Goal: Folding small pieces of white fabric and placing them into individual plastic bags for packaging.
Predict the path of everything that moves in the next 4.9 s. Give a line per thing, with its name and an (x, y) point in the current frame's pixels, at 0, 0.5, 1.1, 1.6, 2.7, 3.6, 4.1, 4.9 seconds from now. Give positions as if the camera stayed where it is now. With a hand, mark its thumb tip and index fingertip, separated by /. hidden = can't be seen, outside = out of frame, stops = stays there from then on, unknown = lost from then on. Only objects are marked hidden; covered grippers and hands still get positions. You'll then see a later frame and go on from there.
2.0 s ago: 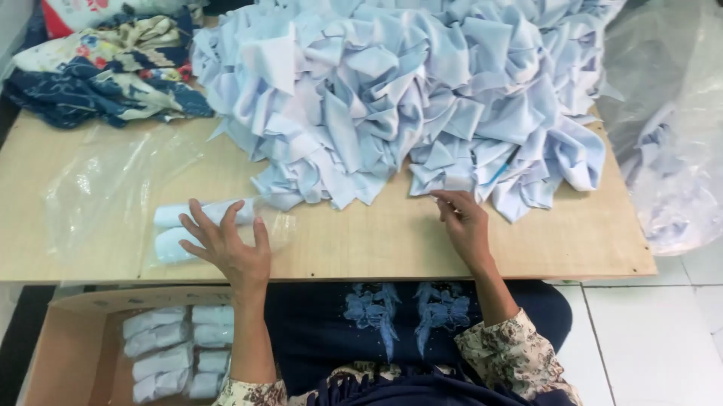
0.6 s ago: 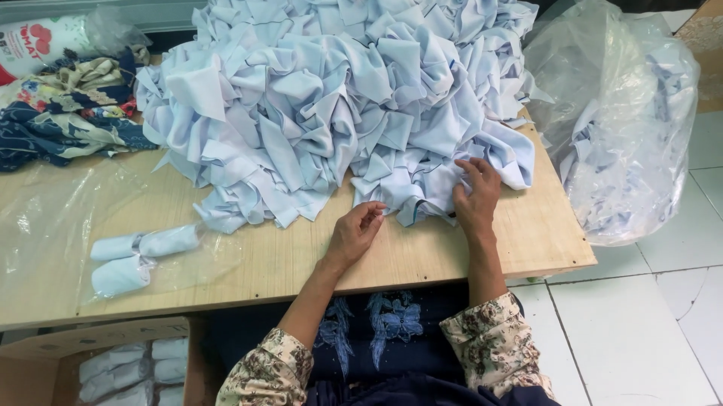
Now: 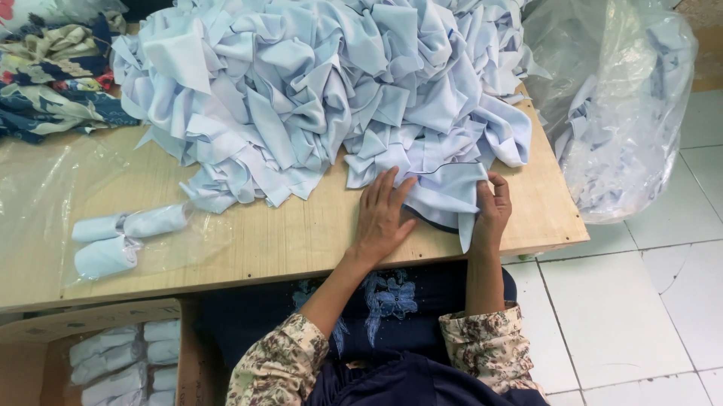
white fabric piece with dark edge stripe: (447, 194) (441, 209) (415, 225) (364, 229) (358, 231) (355, 239) (346, 241) (340, 242)
plain white fabric piece: (445, 201) (438, 211) (406, 227) (355, 231) (356, 209) (324, 207) stops
left hand: (415, 220)/(416, 178) (398, 216)/(402, 205) (370, 219)/(367, 204) (299, 216)/(296, 210) (277, 209)/(279, 205) (289, 256)/(287, 255) (284, 262)/(281, 261) (358, 296)/(342, 257)
right hand: (489, 184)/(492, 175) (498, 189)/(506, 177) (464, 230)/(464, 210) (440, 215)/(425, 192) (465, 254)/(452, 225) (462, 230)/(458, 214) (456, 240)/(458, 233) (431, 265)/(425, 253)

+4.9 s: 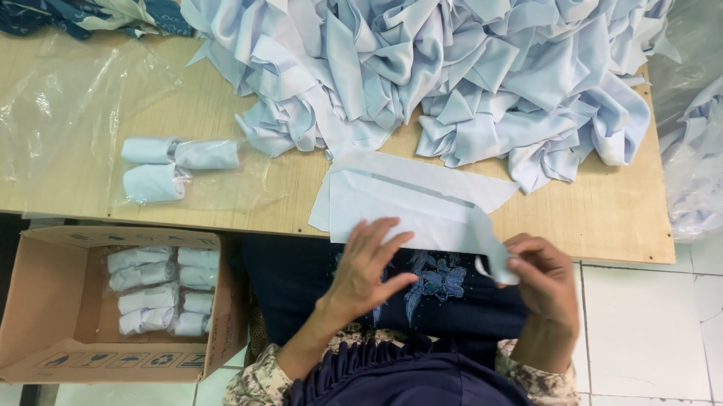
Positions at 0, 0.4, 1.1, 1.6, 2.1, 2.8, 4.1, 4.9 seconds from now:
white fabric piece with dark edge stripe: (407, 212) (397, 217) (394, 331) (395, 237) (407, 220) (423, 224) (423, 222) (430, 229)
left hand: (416, 276)/(409, 232) (418, 294)/(439, 271) (373, 340)/(409, 339) (296, 205)/(323, 204) (298, 198)/(299, 193) (338, 179)/(342, 154) (337, 223)/(331, 220) (338, 237)/(332, 229)
right hand: (510, 264)/(509, 250) (468, 271)/(455, 259) (430, 347)/(396, 330) (478, 256)/(474, 252) (503, 215)/(509, 206) (501, 212)/(508, 203) (468, 248)/(468, 236) (494, 251)/(492, 246)

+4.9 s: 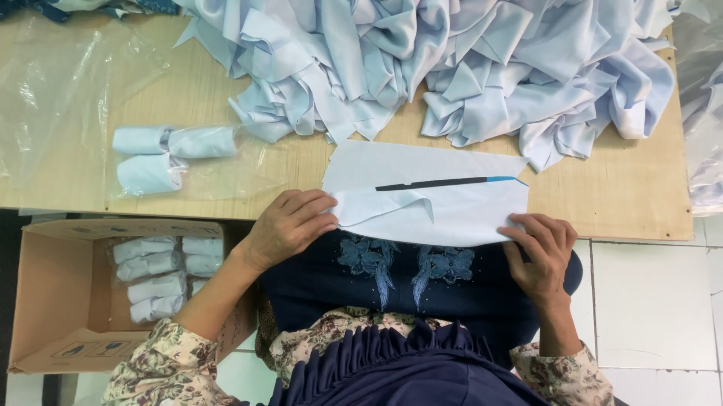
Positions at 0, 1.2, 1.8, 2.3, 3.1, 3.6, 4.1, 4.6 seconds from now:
white fabric piece with dark edge stripe: (435, 212) (428, 196) (423, 195) (419, 195) (422, 200) (425, 197) (421, 195) (431, 197)
plain white fabric piece: (427, 169) (429, 167) (421, 170) (421, 177) (422, 191) (422, 194) (410, 197) (427, 198)
left hand: (338, 223)/(332, 215) (333, 182)/(336, 164) (354, 152)/(349, 147) (346, 163)/(350, 150) (343, 190)/(349, 193) (343, 188)/(351, 191) (340, 189)/(349, 192) (359, 194)/(381, 188)
right hand: (502, 231)/(500, 227) (516, 179)/(521, 174) (494, 165)/(495, 159) (508, 173)/(500, 169) (515, 201)/(498, 198) (382, 214)/(393, 208) (381, 196)/(382, 185) (384, 198)/(380, 197)

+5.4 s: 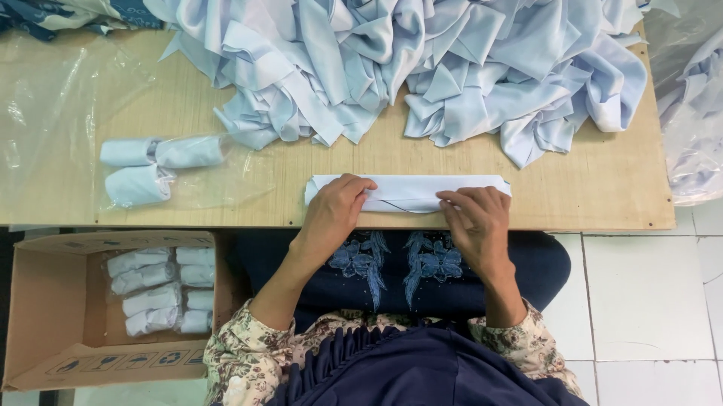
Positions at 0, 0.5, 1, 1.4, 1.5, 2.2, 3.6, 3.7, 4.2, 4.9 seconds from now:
white fabric piece with dark edge stripe: (409, 197) (412, 195) (413, 192) (428, 191) (431, 190) (429, 188) (437, 189) (435, 188) (421, 182) (400, 181)
plain white fabric piece: (409, 189) (412, 191) (412, 189) (427, 188) (430, 187) (429, 186) (436, 187) (435, 187) (421, 182) (400, 181)
left hand: (365, 194)/(374, 187) (319, 176)/(316, 170) (339, 190)/(328, 184) (353, 196)/(355, 171) (355, 196)/(359, 172) (368, 193)/(347, 181) (399, 197)/(372, 172) (399, 197)/(371, 170) (381, 176)/(369, 146) (382, 136)/(401, 103)
right hand: (445, 201)/(437, 195) (368, 202)/(356, 197) (362, 199)/(350, 193) (374, 180)/(363, 175) (374, 175)/(367, 168) (376, 193)/(368, 173) (389, 176)/(384, 164) (396, 175)/(388, 164) (464, 203)/(463, 191) (433, 205)/(423, 198)

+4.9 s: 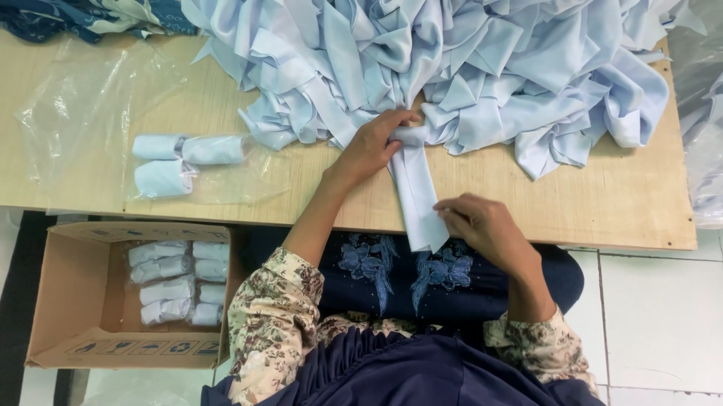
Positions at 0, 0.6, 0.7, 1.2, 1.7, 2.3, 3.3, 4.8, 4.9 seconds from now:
white fabric piece with dark edge stripe: (416, 186) (409, 175) (406, 173) (404, 175) (403, 176) (403, 174) (405, 166) (404, 182) (403, 183)
plain white fabric piece: (416, 186) (409, 175) (406, 173) (404, 175) (403, 176) (403, 174) (405, 166) (404, 182) (403, 183)
left hand: (399, 142)/(419, 111) (414, 150)/(405, 137) (421, 157)/(416, 145) (410, 154)/(402, 143) (410, 157)/(396, 117) (409, 169)/(397, 120) (400, 195)/(391, 195) (393, 198)/(392, 177) (393, 199)/(390, 180)
right hand: (447, 212)/(437, 204) (419, 131)/(423, 118) (421, 128)/(425, 113) (428, 140)/(420, 130) (415, 143)/(416, 129) (414, 143)/(418, 127) (415, 142)/(417, 126) (407, 175)/(404, 158) (404, 179)/(402, 162)

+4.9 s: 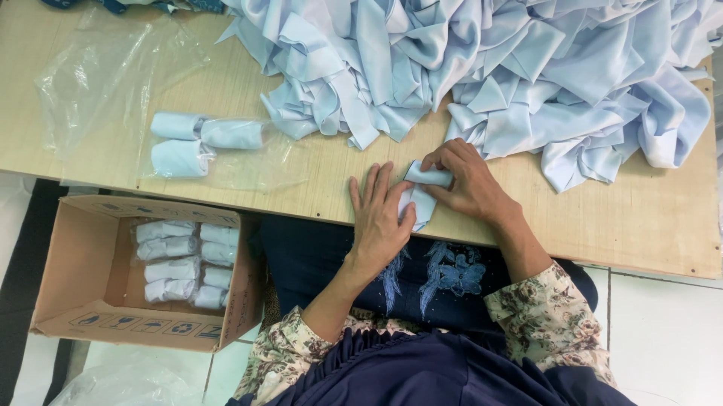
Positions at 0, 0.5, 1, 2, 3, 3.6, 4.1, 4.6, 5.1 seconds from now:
white fabric piece with dark edge stripe: (423, 189) (419, 192) (412, 196) (410, 213) (287, 160) (281, 182) (247, 180) (262, 179) (264, 172)
plain white fabric piece: (423, 189) (419, 192) (412, 196) (410, 213) (287, 160) (281, 182) (247, 180) (262, 179) (264, 172)
small clear plastic bag of fabric rolls: (217, 148) (217, 148) (217, 148) (217, 148) (218, 150) (245, 172) stops
left hand: (411, 204)/(410, 185) (411, 205)/(399, 181) (404, 211)/(395, 171) (330, 203)/(339, 193) (296, 177)/(291, 178) (320, 202)/(318, 199) (271, 203)/(272, 181) (299, 191)/(299, 186) (285, 204)/(282, 194)
right hand: (425, 186)/(425, 167) (417, 189)/(422, 163) (411, 200)/(413, 177) (409, 223)/(407, 200) (294, 160)/(297, 151) (289, 181)/(306, 171) (307, 175)/(309, 163) (334, 191)/(324, 162) (314, 180)/(298, 145)

